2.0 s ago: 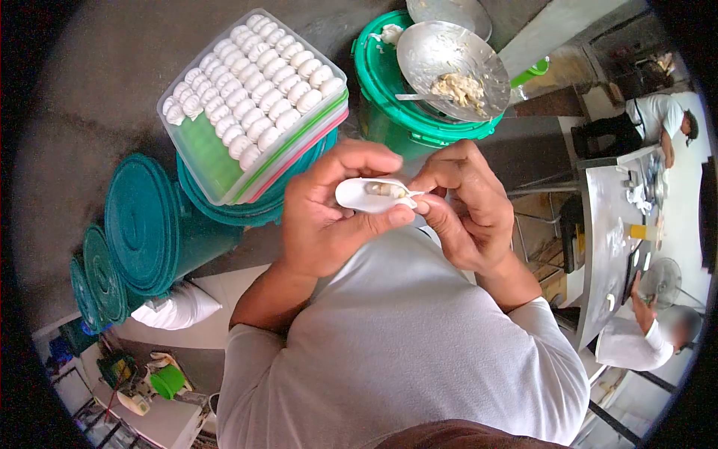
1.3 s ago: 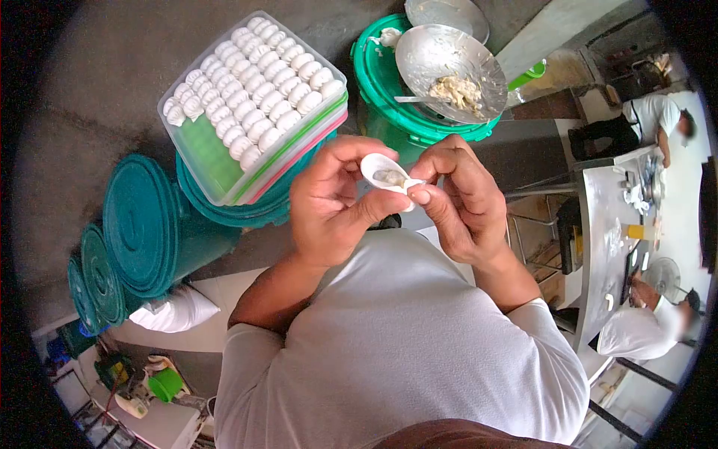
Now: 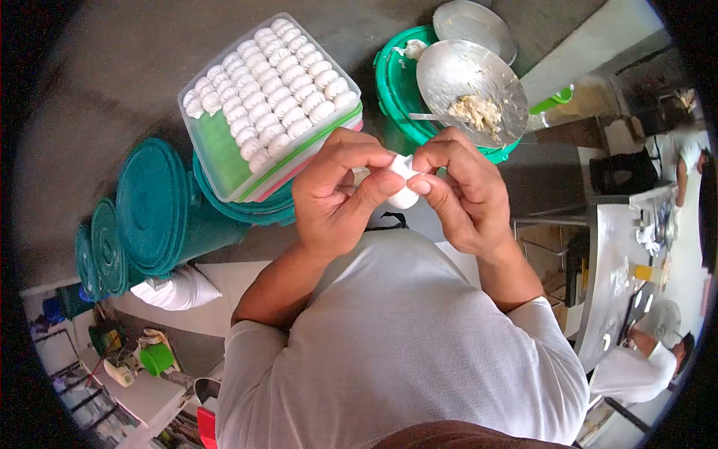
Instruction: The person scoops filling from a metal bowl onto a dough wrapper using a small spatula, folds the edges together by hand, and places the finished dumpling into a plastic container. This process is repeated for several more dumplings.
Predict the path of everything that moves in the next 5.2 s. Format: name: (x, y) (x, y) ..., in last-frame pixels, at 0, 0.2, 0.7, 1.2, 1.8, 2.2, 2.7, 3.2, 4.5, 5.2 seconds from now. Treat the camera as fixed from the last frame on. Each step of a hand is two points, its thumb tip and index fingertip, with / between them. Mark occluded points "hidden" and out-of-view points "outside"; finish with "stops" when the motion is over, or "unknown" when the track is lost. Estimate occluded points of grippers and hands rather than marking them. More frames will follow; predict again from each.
white pleated dumpling: (403, 183) (415, 176) (390, 167) (235, 131) (143, 127) (138, 131) (175, 118) (175, 117) hidden hidden
left hand: (396, 177)/(385, 159) (403, 166)/(397, 154) (364, 144)/(383, 135) (270, 144)/(267, 107) (165, 130)/(157, 112) (154, 132)/(147, 120) (191, 119)/(187, 105) (186, 116)/(175, 96) (390, 189)/(400, 164) (473, 227)/(483, 210)
right hand: (415, 180)/(416, 165) (424, 170)/(421, 159) (404, 157)/(394, 143) (269, 115)/(291, 128) (201, 108)/(212, 81) (194, 116)/(176, 80) (206, 101)/(197, 67) (203, 115)/(188, 71) (445, 171)/(434, 191) (498, 202)/(491, 213)

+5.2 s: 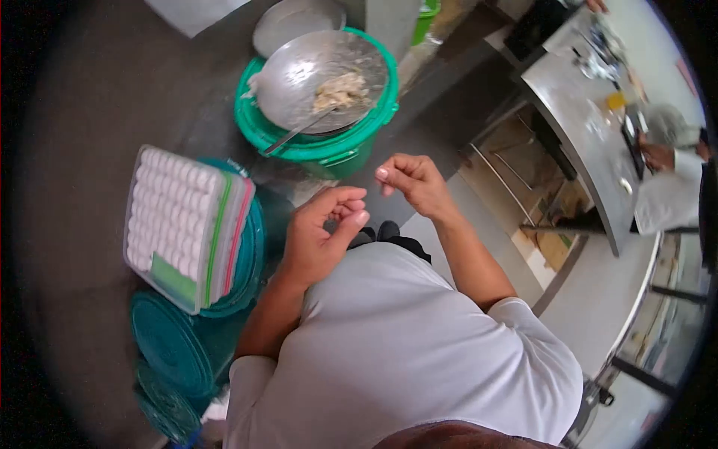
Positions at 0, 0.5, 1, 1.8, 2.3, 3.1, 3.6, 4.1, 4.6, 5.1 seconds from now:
left hand: (358, 212)/(358, 190) (344, 193)/(339, 178) (374, 176)/(375, 157) (384, 162)/(405, 169) (372, 166)/(389, 174) (186, 271)/(179, 253) (300, 221)/(307, 205) (330, 212)/(337, 198) (409, 181)/(414, 169) (466, 182)/(469, 177)
right hand: (378, 166)/(382, 180) (363, 155)/(370, 167) (389, 160)/(386, 157) (381, 164)/(356, 171) (377, 171)/(352, 173) (294, 159)/(283, 177) (356, 167)/(346, 178) (442, 168)/(429, 176) (495, 141)/(485, 143) (524, 167)/(515, 169)

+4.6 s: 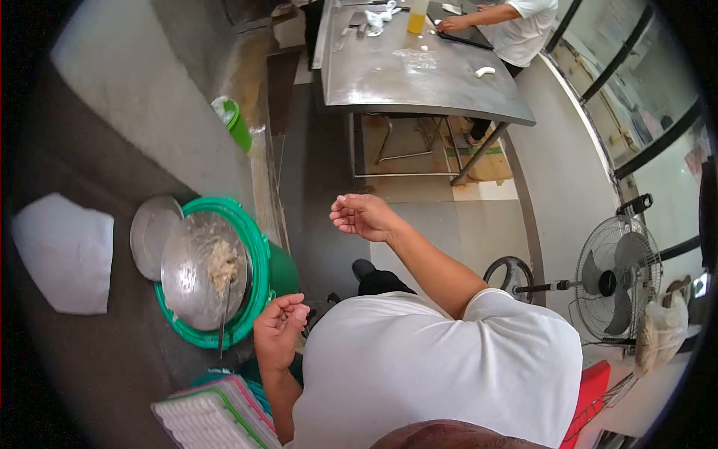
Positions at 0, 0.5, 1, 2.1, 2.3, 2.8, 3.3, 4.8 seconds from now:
small stack of dough wrappers: hidden hidden hidden (359, 67) (362, 68) (312, 125) (246, 298) (190, 428)
left hand: (303, 308)/(299, 295) (343, 261)/(343, 251) (323, 281)/(324, 269) (307, 235)/(305, 233) (307, 226)/(306, 226) (274, 182)/(272, 178) (228, 304)/(225, 295) (216, 343)/(206, 331)
right hand: (341, 195)/(336, 205) (384, 182)/(379, 191) (365, 183)/(360, 191) (365, 60)/(372, 62) (362, 60)/(368, 62) (306, 99)/(298, 95) (231, 287)/(227, 270) (223, 244)/(219, 255)

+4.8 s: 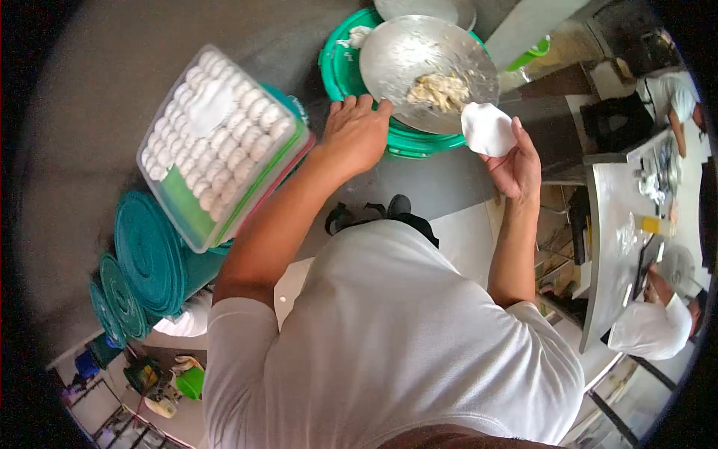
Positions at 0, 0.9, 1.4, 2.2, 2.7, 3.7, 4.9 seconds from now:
white dumpling wrapper: (488, 129) (486, 148) (481, 138) (481, 138) (486, 136) (491, 137) (445, 124)
small metal spatula: (397, 109) (425, 101) (438, 130) (423, 107) (459, 132) (466, 144) (364, 90)
left hand: (379, 117)/(386, 99) (418, 101)/(427, 99) (419, 135)/(425, 130) (419, 112)/(428, 106) (439, 144)/(447, 133) (440, 150)/(451, 140) (422, 105)/(429, 107)
right hand: (516, 119)/(494, 109) (508, 136)/(491, 134) (504, 124)/(486, 122) (504, 126)/(485, 121) (508, 126)/(491, 120) (515, 129)/(499, 122) (446, 147)/(442, 114)

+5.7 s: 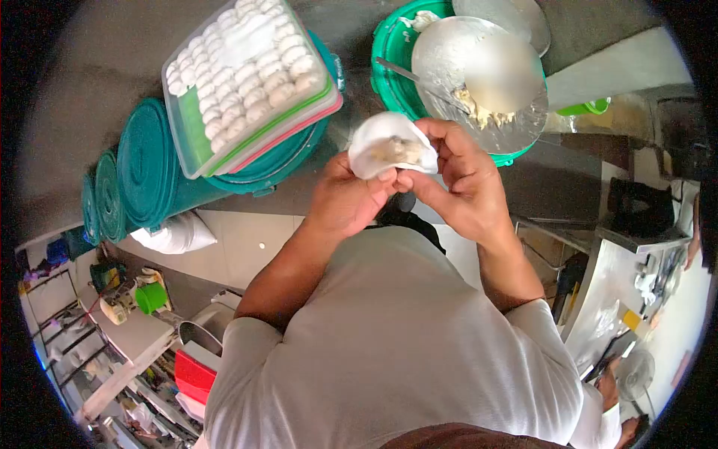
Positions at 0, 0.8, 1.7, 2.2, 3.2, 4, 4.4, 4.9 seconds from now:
white dumpling wrapper: (392, 147) (214, 239) (186, 268) (188, 261) (188, 251) (211, 204) (231, 169) (179, 177)
left hand: (387, 172)/(398, 140) (227, 251)/(220, 208) (204, 279)/(187, 254) (194, 270)/(187, 247) (198, 263)/(183, 242) (208, 208)/(197, 188) (219, 169)/(210, 152) (157, 153)/(183, 136)
right hand: (409, 174)/(414, 128) (245, 246)/(237, 228) (195, 273)/(185, 263) (205, 265)/(195, 259) (202, 261)/(195, 253) (227, 208)/(221, 193) (248, 167)/(243, 150) (185, 168)/(178, 157)

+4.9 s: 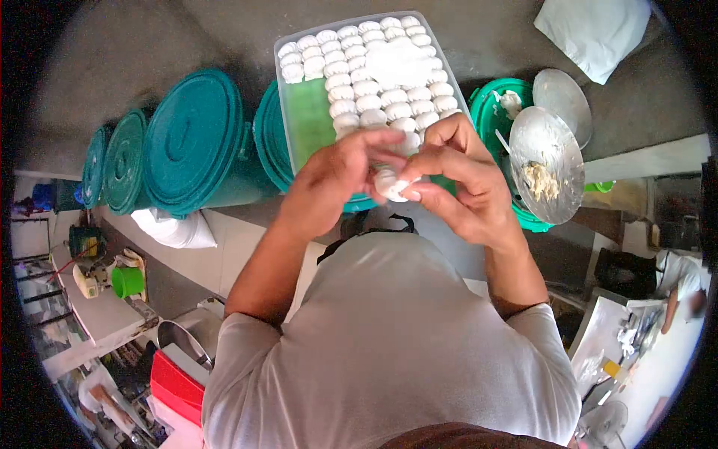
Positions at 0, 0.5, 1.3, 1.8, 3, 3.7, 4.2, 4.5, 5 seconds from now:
white dumpling wrapper: (394, 185) (335, 134) (246, 133) (300, 77) hidden hidden hidden hidden hidden
small stack of dough wrappers: (397, 64) (397, 64) (397, 64) (397, 64) (394, 65) (390, 69) (401, 56) (405, 50) (418, 80)
left hand: (370, 145)/(396, 142) (332, 145)/(340, 109) (248, 140)/(242, 120) (299, 78)/(296, 62) (331, 63)/(327, 45) (354, 49)/(349, 44) (387, 50)/(385, 39) (399, 44)/(405, 36) (417, 59)/(425, 51)
right hand: (414, 180)/(412, 165) (346, 125)/(359, 136) (293, 78)/(271, 35) (323, 67)/(321, 24) (387, 38)/(381, 29) (387, 52)/(376, 48) (408, 38)/(404, 32) (408, 47)/(418, 45) (435, 65)/(434, 66)

